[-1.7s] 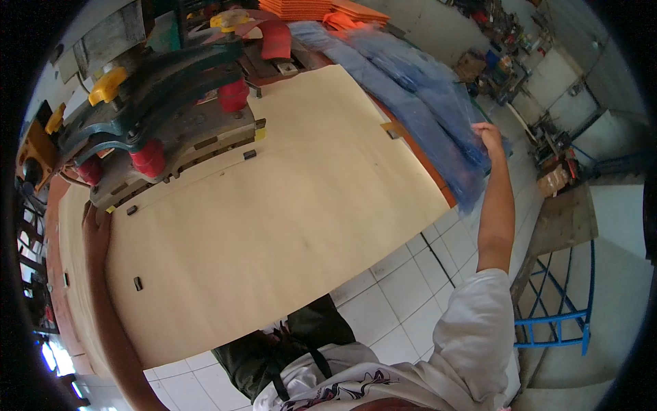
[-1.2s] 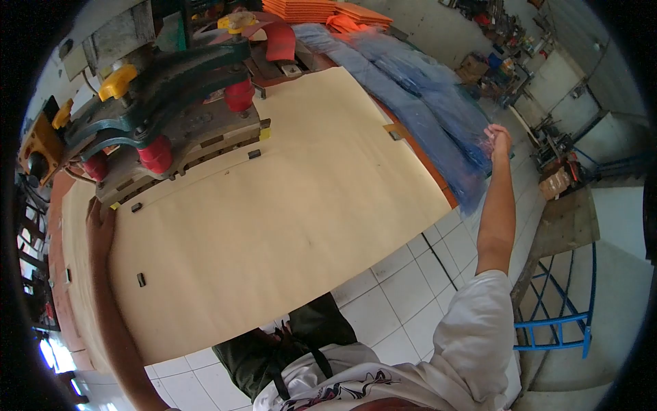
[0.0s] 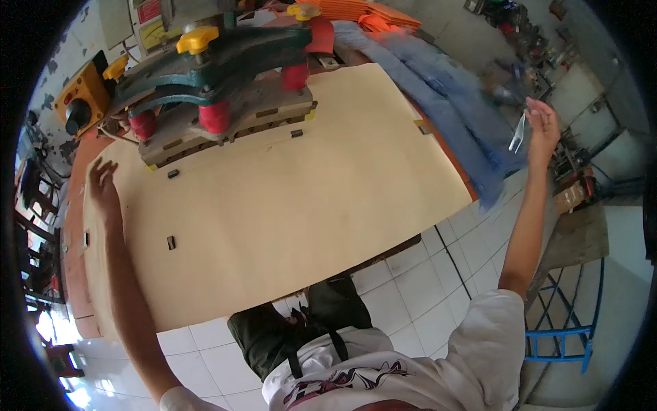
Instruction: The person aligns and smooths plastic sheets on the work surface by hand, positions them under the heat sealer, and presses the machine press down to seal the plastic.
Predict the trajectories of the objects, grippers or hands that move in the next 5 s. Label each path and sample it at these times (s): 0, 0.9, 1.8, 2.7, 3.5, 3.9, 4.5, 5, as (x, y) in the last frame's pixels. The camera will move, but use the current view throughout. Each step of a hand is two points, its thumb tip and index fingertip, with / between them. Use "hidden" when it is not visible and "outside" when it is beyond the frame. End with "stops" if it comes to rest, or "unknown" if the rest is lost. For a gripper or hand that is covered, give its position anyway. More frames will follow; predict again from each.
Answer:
clear plastic sheet: (488, 98) (334, 299) (269, 287) (275, 273) (288, 260) (281, 255) (256, 238) (256, 230)
left hand: (107, 171)/(102, 158) (292, 335)/(276, 305) (246, 332)/(215, 315) (244, 324)/(240, 322) (244, 330)/(236, 326) (220, 330)/(217, 323) (173, 235)/(169, 238) (170, 193)/(172, 186)
right hand: (538, 110)/(536, 102) (404, 293)/(403, 292) (323, 284)/(317, 286) (418, 391)/(392, 366) (509, 375)/(477, 393) (333, 204)/(322, 185) (327, 148)/(348, 144) (306, 150)/(305, 118)

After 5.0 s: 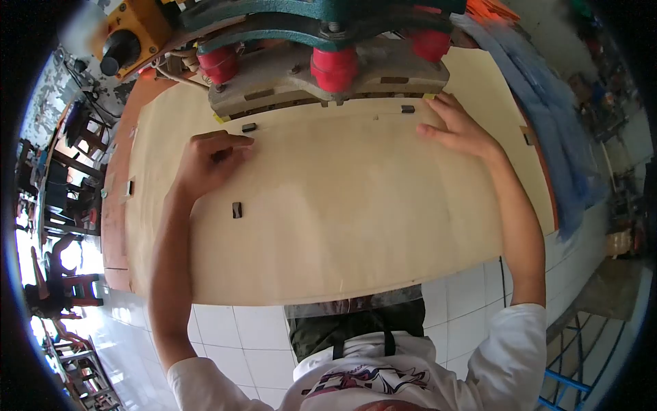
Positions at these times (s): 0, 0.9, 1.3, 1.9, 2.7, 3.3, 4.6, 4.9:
clear plastic sheet: (344, 211) (318, 209) (318, 213) (315, 214) (315, 214) (314, 214) (339, 208) (338, 207)

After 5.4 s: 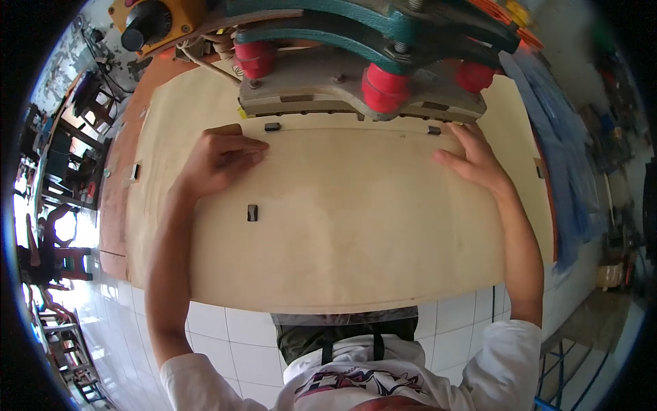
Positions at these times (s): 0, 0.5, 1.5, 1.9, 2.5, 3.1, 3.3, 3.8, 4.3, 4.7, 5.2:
clear plastic sheet: (349, 221) (344, 220) (331, 221) (330, 219) (324, 222) (329, 223) stops
left hand: (254, 157)/(261, 147) (251, 157)/(258, 147) (236, 164)/(237, 161) (238, 163)/(236, 162) (243, 166)/(239, 162) (250, 167)/(252, 157) (257, 170)/(263, 153) stops
right hand: (436, 155)/(442, 121) (440, 155)/(446, 122) (469, 143)/(462, 119) (472, 142)/(474, 133) (467, 145)/(464, 113) (459, 152)/(459, 113) (447, 156)/(448, 118) (440, 158)/(445, 130) stops

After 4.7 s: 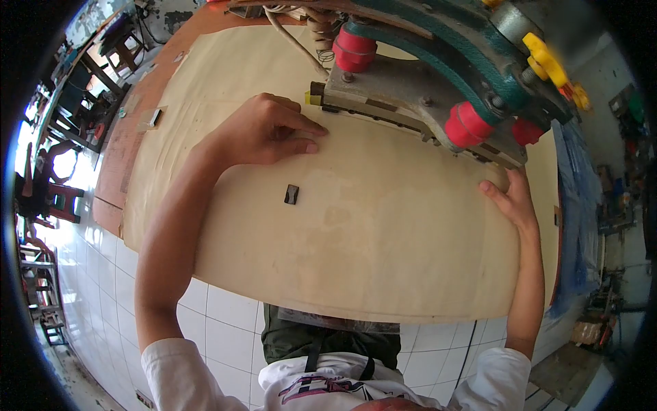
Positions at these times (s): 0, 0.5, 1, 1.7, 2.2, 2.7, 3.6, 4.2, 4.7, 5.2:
clear plastic sheet: (366, 223) (367, 222) (365, 221) (378, 231) (378, 231) (380, 229) (379, 226) (386, 217) stops
left hand: (307, 150)/(314, 134) (307, 148)/(316, 133) (309, 145)/(321, 130) (310, 144)/(322, 127) (308, 143)/(321, 127) (309, 143)/(323, 127) (309, 143)/(323, 127) (276, 114)/(270, 116) (265, 94)/(258, 95) (268, 91)/(263, 95)
right hand: (482, 186)/(490, 156) (482, 187)/(491, 154) (483, 185)/(495, 149) (481, 185)/(495, 148) (480, 185)/(493, 147) (480, 185)/(494, 148) (480, 183)/(493, 148) (526, 156)/(526, 143) (583, 182)/(572, 169) (590, 231)/(599, 228)

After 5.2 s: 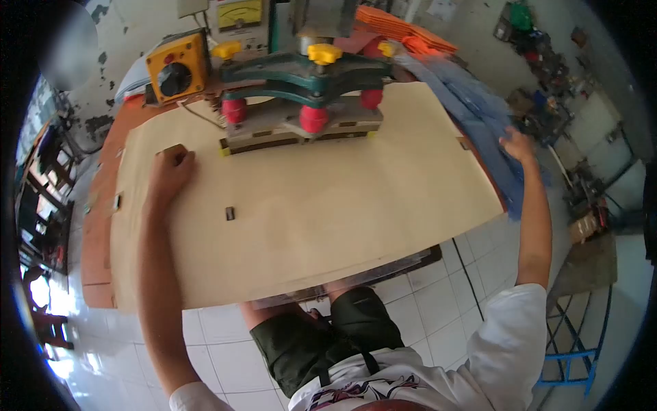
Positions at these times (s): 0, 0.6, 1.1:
right hand: (501, 136)/(511, 129) (508, 184)/(516, 189) (508, 187)/(521, 175)

